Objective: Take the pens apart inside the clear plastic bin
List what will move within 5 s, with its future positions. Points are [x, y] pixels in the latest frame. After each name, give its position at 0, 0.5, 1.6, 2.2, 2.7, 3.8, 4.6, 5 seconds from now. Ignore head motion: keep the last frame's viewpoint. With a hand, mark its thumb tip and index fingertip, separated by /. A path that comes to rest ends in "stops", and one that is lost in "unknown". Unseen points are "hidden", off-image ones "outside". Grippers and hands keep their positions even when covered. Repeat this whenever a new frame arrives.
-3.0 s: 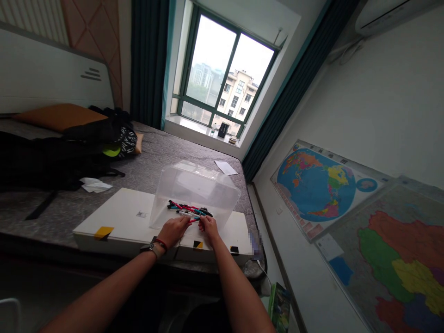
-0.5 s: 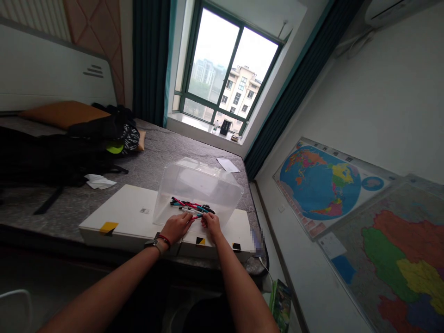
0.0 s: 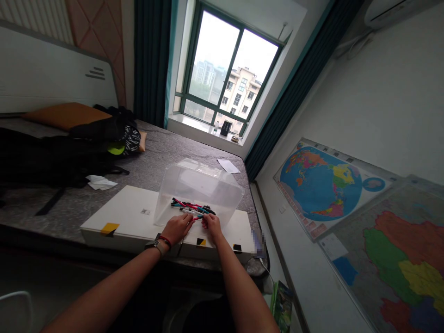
right hand: [204, 214]/[204, 220] [204, 214]/[204, 220] [208, 212]/[208, 212] [200, 216]/[200, 220] [200, 217]/[199, 220] [202, 217]/[200, 215] [207, 215]/[214, 204] [201, 217]/[200, 216]

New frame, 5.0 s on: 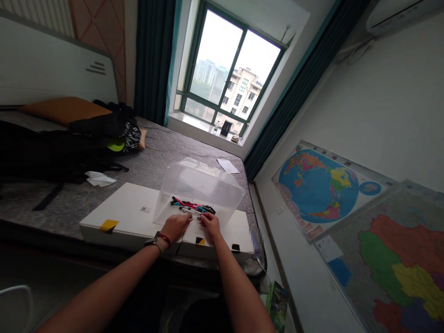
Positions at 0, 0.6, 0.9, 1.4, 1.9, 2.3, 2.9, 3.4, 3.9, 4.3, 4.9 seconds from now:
red pen: [194, 218] [194, 221] [194, 221] [194, 219] [190, 218] [188, 217] [192, 218] [186, 216] [174, 214] [173, 212] [199, 214]
left hand: [191, 220]/[190, 220] [192, 222]/[190, 223] [192, 222]/[191, 223] [193, 221]/[190, 220] [191, 221]/[189, 222] [189, 217]/[188, 217] [190, 221]/[188, 220] [188, 212]/[186, 218] [172, 200]/[173, 210] [176, 204]/[178, 208] [197, 218]/[200, 216]
right hand: [201, 215]/[200, 215] [195, 221]/[194, 221] [195, 222]/[194, 220] [202, 217]/[200, 216] [205, 202]/[205, 198] [191, 219]/[189, 217] [196, 212]/[195, 217] [204, 213]/[208, 208] [206, 214]/[202, 216] [204, 214]/[202, 218] [211, 211]/[203, 217]

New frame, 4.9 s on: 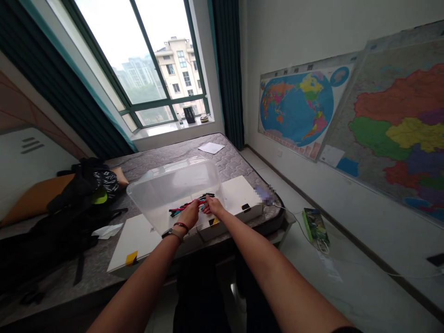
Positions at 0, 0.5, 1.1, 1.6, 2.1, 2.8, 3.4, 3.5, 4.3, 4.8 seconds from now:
red pen: [198, 203] [197, 201] [193, 211] [190, 213] [189, 213] [186, 212] stops
left hand: [198, 208]/[201, 204] [197, 204]/[200, 205] [190, 214]/[191, 212] [187, 217]/[189, 216] [186, 218]/[188, 215] [187, 217]/[188, 212] [184, 217]/[185, 213] stops
right hand: [207, 195]/[203, 204] [205, 197]/[202, 205] [205, 206]/[202, 205] [206, 205]/[203, 203] [200, 194]/[197, 193] [186, 218]/[186, 218] [190, 196]/[187, 197] [190, 197]/[187, 198] [204, 211]/[204, 208] [202, 210]/[202, 209]

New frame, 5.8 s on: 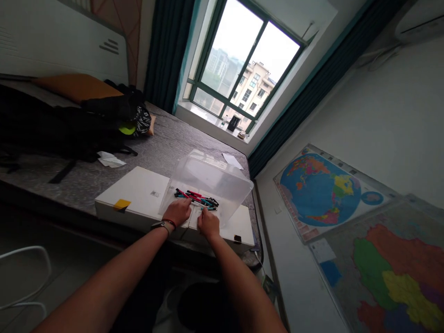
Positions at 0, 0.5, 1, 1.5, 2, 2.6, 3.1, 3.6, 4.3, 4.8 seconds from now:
left hand: [188, 207]/[191, 205] [190, 207]/[191, 207] [192, 208]/[193, 204] [192, 193]/[193, 194] [194, 195]/[191, 196] [196, 204]/[198, 202] [191, 206]/[193, 203] stops
right hand: [202, 216]/[202, 213] [205, 215]/[205, 213] [205, 216]/[206, 213] [206, 217]/[206, 213] [206, 217]/[206, 213] [206, 217]/[207, 213] [206, 216]/[206, 213] [206, 215]/[206, 213] [213, 208]/[209, 208] [209, 211]/[205, 211]

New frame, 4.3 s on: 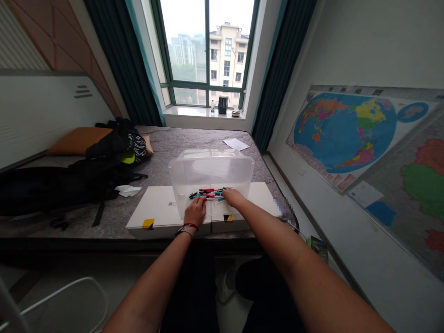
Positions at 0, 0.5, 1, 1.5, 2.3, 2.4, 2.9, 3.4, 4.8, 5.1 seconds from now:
right hand: [227, 197]/[224, 198] [225, 201]/[222, 202] [216, 202]/[212, 203] [216, 198]/[212, 198] [215, 198]/[216, 197] [214, 197]/[215, 196] [214, 199]/[213, 199] [211, 192]/[210, 189] [213, 204]/[213, 203] [215, 200]/[214, 201]

